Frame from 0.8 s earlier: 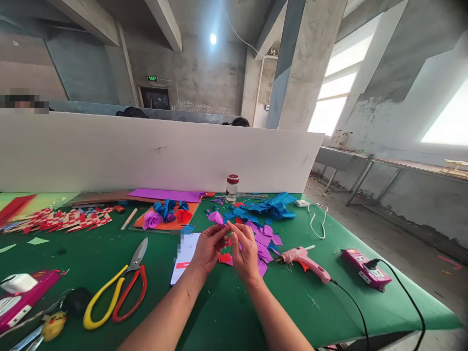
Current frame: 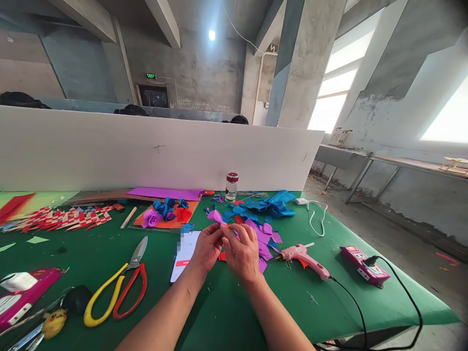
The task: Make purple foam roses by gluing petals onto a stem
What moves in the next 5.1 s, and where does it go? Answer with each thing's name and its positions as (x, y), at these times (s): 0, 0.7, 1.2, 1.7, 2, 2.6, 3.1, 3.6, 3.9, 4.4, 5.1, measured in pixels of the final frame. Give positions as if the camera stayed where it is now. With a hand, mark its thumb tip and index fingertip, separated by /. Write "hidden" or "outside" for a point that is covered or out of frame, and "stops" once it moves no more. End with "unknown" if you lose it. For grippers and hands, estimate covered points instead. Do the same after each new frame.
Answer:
purple foam rose on a stem: (215, 216) (218, 217) (223, 220) (229, 224) (229, 225) (231, 226) (242, 219) (236, 216) (239, 218) (241, 218) (248, 217)
left hand: (226, 228)/(223, 226) (229, 230)/(227, 228) (234, 233)/(233, 232) (237, 237)/(237, 237) (238, 237)/(237, 237) (234, 231)/(234, 231) (241, 234)/(241, 234) (239, 234)/(238, 236) (241, 235)/(238, 238) (242, 236)/(241, 238) (246, 242)/(244, 239)
right hand: (227, 238)/(221, 226) (247, 226)/(248, 230) (239, 227)/(234, 223) (233, 233)/(230, 230) (233, 234)/(230, 230) (232, 234)/(231, 227) (237, 230)/(237, 229) (235, 229)/(235, 227) (236, 230)/(234, 229) (237, 230)/(236, 233) (243, 227)/(242, 229)

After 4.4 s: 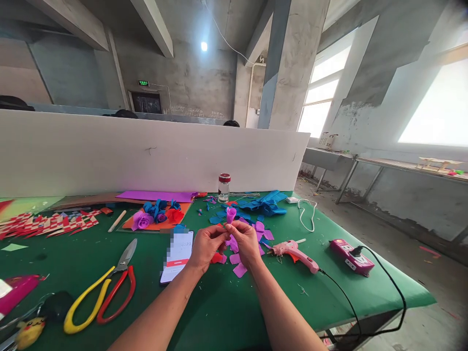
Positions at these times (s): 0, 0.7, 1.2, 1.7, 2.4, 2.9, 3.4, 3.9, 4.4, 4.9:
left hand: (232, 232)/(231, 234) (236, 237)/(235, 235) (234, 236)/(232, 238) (233, 233)/(232, 235) (236, 237)/(233, 239) (235, 235)/(233, 237) (234, 235)/(233, 237) (235, 236)/(234, 238) (236, 236)/(233, 236) (238, 240)/(236, 240)
right hand: (227, 226)/(227, 229) (233, 223)/(233, 226) (232, 223)/(233, 224) (246, 213)/(235, 216) (236, 219)/(234, 223) (240, 217)/(232, 222) (233, 222)/(230, 226) (234, 224)/(233, 228) (234, 224)/(237, 229) (234, 225)/(239, 230)

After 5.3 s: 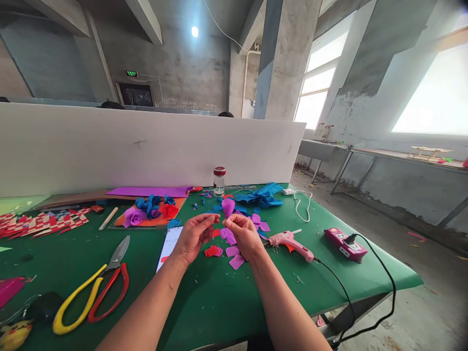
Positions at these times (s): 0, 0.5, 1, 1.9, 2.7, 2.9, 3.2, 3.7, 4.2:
purple foam rose on a stem: (228, 207) (211, 213) (207, 211) (210, 209) (215, 209) (215, 209) (217, 209) (220, 208) (229, 205)
left hand: (217, 218)/(220, 218) (216, 221)/(220, 225) (212, 219)/(213, 221) (217, 221)/(217, 225) (222, 222)/(223, 226) (222, 222)/(223, 224) (224, 224)/(224, 226) (223, 224)/(224, 230) (227, 228)/(226, 233)
right hand: (225, 221)/(227, 225) (217, 226)/(217, 233) (216, 228)/(215, 231) (215, 227)/(215, 230) (221, 217)/(220, 220) (222, 217)/(220, 220) (220, 219)/(220, 219) (223, 217)/(220, 225) (227, 217)/(226, 223)

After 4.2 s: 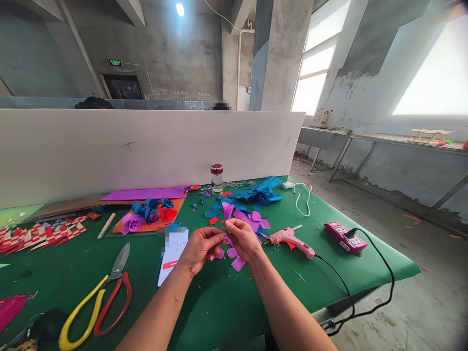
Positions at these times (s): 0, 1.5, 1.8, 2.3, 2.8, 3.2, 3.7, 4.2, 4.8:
purple foam rose on a stem: (227, 210) (222, 225) (222, 224) (222, 224) (240, 205) (232, 207) (222, 203) (209, 205) (204, 211)
left hand: (227, 234)/(226, 238) (225, 234)/(225, 235) (225, 233)/(225, 236) (225, 234)/(225, 237) (226, 229)/(231, 236) (227, 233)/(227, 231) (223, 229)/(222, 230) (215, 226)/(214, 228) (210, 224)/(210, 223)
right hand: (226, 223)/(226, 228) (220, 233)/(218, 233) (219, 232)/(218, 233) (219, 232)/(218, 234) (236, 215)/(237, 222) (227, 220)/(228, 222) (222, 224)/(221, 220) (213, 234)/(212, 232) (211, 237)/(211, 238)

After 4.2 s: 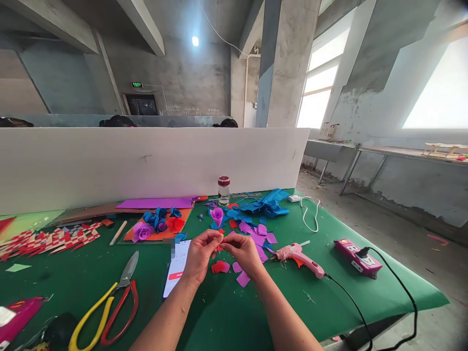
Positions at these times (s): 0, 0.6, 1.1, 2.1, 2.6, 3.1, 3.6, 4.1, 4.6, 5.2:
purple foam rose on a stem: (217, 215) (213, 222) (211, 223) (212, 222) (216, 223) (220, 225) (222, 225) (224, 228) (223, 229) (209, 222)
purple foam petal: hidden hidden hidden hidden hidden hidden hidden hidden (255, 222) (223, 222)
right hand: (220, 245)/(220, 243) (219, 248)/(219, 249) (219, 249)/(218, 250) (253, 235)/(254, 240) (254, 251)/(258, 259) (271, 242)/(271, 248) (266, 225)/(265, 228) (255, 233)/(255, 228) (254, 227)/(255, 223) (220, 228)/(221, 232)

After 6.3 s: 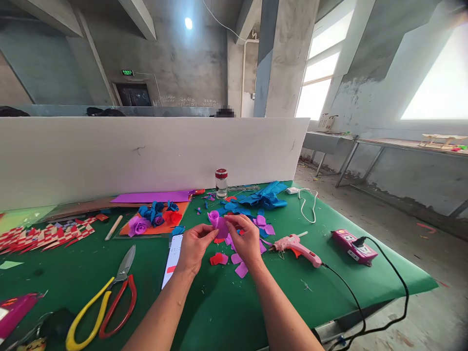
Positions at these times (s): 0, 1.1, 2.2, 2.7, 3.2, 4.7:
purple foam petal: (222, 227) (222, 228) (226, 221) stops
right hand: (230, 223)/(223, 218) (231, 225)/(228, 225) (227, 223)/(230, 228) (230, 220)/(230, 224) stops

